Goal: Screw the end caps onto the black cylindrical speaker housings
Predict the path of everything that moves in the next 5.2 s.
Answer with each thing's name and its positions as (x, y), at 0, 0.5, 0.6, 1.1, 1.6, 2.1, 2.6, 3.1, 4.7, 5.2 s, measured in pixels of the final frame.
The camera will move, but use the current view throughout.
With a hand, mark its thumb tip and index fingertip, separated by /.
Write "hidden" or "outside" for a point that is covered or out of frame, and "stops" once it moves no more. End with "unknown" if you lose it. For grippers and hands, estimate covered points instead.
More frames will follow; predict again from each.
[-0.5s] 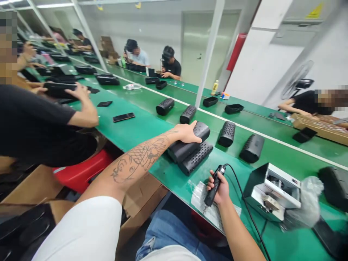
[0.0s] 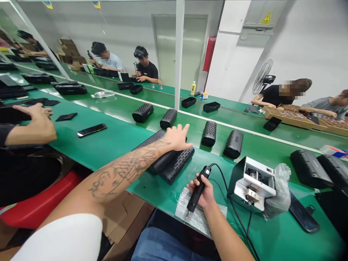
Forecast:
black electric screwdriver: (198, 190) (202, 184) (200, 187) (202, 187) (202, 189) (204, 188) (206, 187) (305, 205) hidden (289, 200)
black perforated speaker housing: (209, 133) (211, 131) (210, 130) (214, 129) (210, 137) (216, 137) stops
black perforated speaker housing: (169, 118) (169, 118) (169, 118) (169, 118) (169, 118) (173, 121) (182, 103) (211, 212) (208, 214) (208, 213)
left hand: (193, 146)/(188, 125) (219, 139)/(205, 130) (219, 138)/(205, 132) (219, 137)/(205, 129) (216, 129)/(214, 124) (179, 127)/(169, 117) (171, 118)/(167, 96) (177, 220)/(202, 194) (184, 221)/(187, 188) (185, 221)/(188, 188)

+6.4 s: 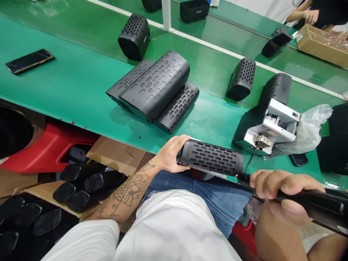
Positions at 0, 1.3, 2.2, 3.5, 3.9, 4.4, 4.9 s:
black electric screwdriver: (302, 202) hidden (269, 197) (245, 203) (218, 192) (214, 197) (234, 194)
left hand: (189, 166)/(191, 137) (190, 167)/(192, 139) (192, 169)/(193, 139) (194, 171)/(193, 140) stops

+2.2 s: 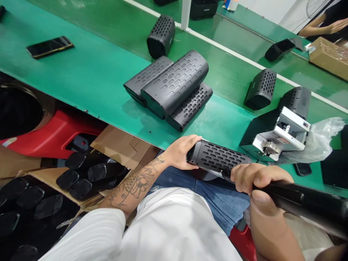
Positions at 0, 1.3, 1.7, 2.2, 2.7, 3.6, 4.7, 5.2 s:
black electric screwdriver: (288, 196) (275, 197) (247, 185) (241, 191) (260, 190) outside (320, 197) (329, 188)
black perforated speaker housing: (220, 159) (215, 158) (213, 156) (213, 158) (212, 157) (217, 155) stops
left hand: (198, 167)/(204, 138) (200, 170)/(203, 139) (201, 170)/(205, 139) (202, 170)/(205, 140) (200, 171)/(200, 142) (221, 172)/(229, 142) (222, 168)/(226, 141) (223, 166)/(226, 140)
right hand: (247, 192)/(254, 187) (250, 203)/(252, 181) (224, 188)/(226, 172) (205, 186)/(213, 183) (223, 192)/(227, 180) outside (290, 186)/(296, 186) (309, 179)/(311, 175)

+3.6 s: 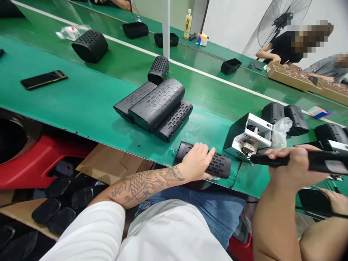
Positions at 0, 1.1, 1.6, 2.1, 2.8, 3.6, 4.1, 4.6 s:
black electric screwdriver: (302, 160) (270, 177) (274, 169) (286, 162) (300, 155) (294, 151) (290, 149) (264, 185)
left hand: (209, 176)/(212, 147) (210, 172)/(210, 146) (210, 170)/(210, 146) (201, 172)/(208, 146) (200, 170)/(205, 147) (199, 170)/(207, 149) stops
right hand: (294, 150)/(296, 152) (251, 173)/(256, 172) (262, 164)/(264, 162) unknown

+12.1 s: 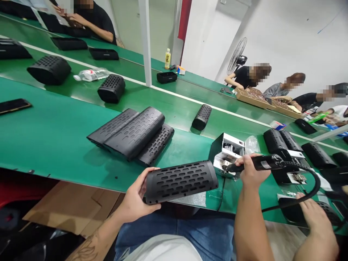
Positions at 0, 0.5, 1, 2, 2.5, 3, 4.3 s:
black electric screwdriver: (258, 164) (258, 164) (272, 213) (252, 211) (248, 202) (256, 165) (214, 213)
black perforated speaker housing: (181, 181) (186, 186) (186, 185) (186, 187) (186, 187) (186, 186) (183, 187)
left hand: (162, 202)/(157, 170) (166, 200)/(168, 167) (168, 198)/(169, 168) (170, 202)/(170, 168) (170, 202)/(169, 169) (170, 203)/(169, 171) (174, 206)/(171, 170)
right hand: (245, 153)/(249, 158) (245, 155)/(249, 159) (260, 204)/(259, 195) (231, 205)/(237, 206) (232, 202)/(236, 200) (242, 155)/(248, 161) (198, 209)/(204, 205)

